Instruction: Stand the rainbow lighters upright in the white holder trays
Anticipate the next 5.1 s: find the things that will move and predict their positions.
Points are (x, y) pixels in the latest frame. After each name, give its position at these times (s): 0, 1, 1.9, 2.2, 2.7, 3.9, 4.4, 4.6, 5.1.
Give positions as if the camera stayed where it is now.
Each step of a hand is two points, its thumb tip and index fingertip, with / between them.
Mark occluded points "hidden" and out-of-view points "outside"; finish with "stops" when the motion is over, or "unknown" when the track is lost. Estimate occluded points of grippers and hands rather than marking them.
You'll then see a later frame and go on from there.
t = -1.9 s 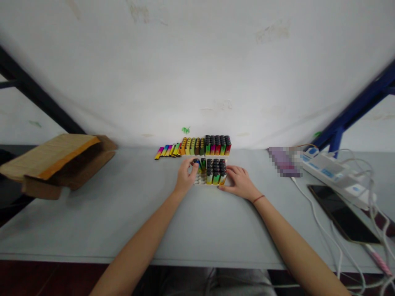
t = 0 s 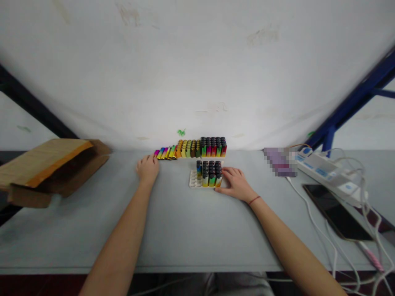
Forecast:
magenta and gold lighter: (155, 154) (171, 160) (172, 165) (172, 167) (171, 166) (194, 170) stops
left hand: (155, 158)/(156, 155) (173, 157)/(175, 161) unknown

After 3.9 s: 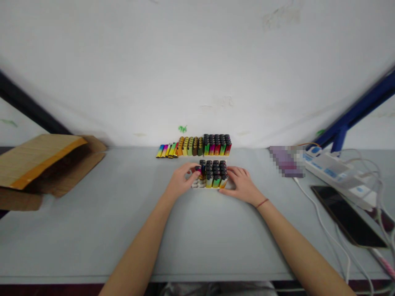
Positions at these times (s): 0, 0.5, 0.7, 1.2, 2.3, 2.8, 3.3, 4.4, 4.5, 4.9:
blue and gold lighter: (160, 151) (160, 151) (160, 151) (156, 153) hidden hidden (178, 174) (202, 177) stops
left hand: (200, 173)/(200, 168) (201, 174)/(201, 170) (189, 163)/(191, 159) (157, 156)/(154, 157) unknown

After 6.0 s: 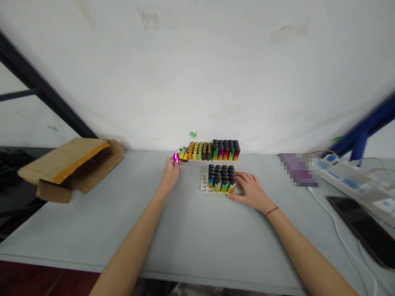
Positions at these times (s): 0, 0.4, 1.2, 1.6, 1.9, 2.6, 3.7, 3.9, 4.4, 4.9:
magenta and gold lighter: (176, 159) (189, 162) (190, 178) (188, 179) (187, 179) (198, 178) (207, 184) (208, 184) stops
left hand: (177, 162)/(177, 157) (194, 162)/(191, 166) (189, 165)/(192, 182) (186, 169)/(189, 182) (185, 168)/(189, 183) (199, 174)/(200, 175) (208, 184)/(209, 178) (207, 184)/(209, 181) (207, 183)/(211, 177) (174, 154)/(175, 155)

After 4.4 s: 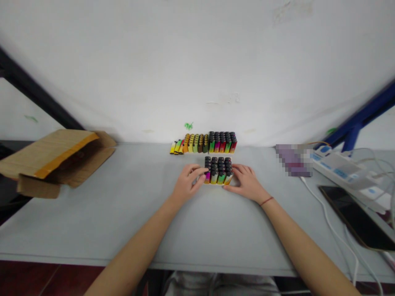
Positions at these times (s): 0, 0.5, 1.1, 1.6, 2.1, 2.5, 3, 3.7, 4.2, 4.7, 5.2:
silver and gold lighter: (173, 147) (172, 147) (167, 157) (183, 154) (187, 160) (185, 161) (177, 160) (176, 160) (181, 161) (193, 159) (200, 164)
left hand: (203, 176)/(207, 170) (169, 147)/(170, 149) (171, 157)/(169, 158) (181, 148)/(183, 149) (186, 151)/(189, 158) (183, 151)/(186, 164) (175, 151)/(176, 162) (176, 151)/(176, 164) (179, 151)/(184, 162) (193, 156)/(193, 154) (199, 160)/(202, 154)

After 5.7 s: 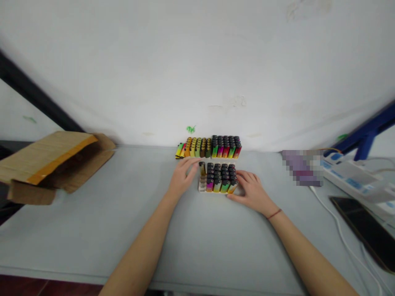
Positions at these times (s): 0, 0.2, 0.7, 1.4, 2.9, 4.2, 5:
green and gold lighter: (179, 150) (179, 150) (174, 148) (191, 163) (182, 172) (195, 167) (202, 172)
left hand: (194, 163)/(198, 158) (175, 148)/(178, 149) (175, 149)/(175, 154) (194, 169)/(192, 162) (181, 162)/(184, 174) (198, 168)/(190, 161) (202, 176)/(200, 168)

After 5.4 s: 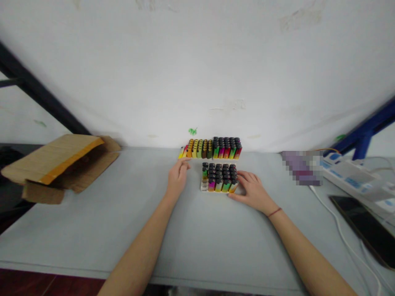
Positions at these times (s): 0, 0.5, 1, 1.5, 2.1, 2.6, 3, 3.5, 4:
silver and gold lighter: (181, 153) (178, 159) (174, 164) (181, 160) (182, 165) (178, 169) (180, 169) (180, 169) (199, 173)
left hand: (184, 163)/(191, 159) (178, 163)/(177, 163) (174, 166)/(173, 161) (184, 159)/(182, 160) (185, 163)/(186, 165) (176, 159)/(179, 173) (177, 160)/(180, 173) (177, 161)/(183, 171) (202, 169)/(203, 168)

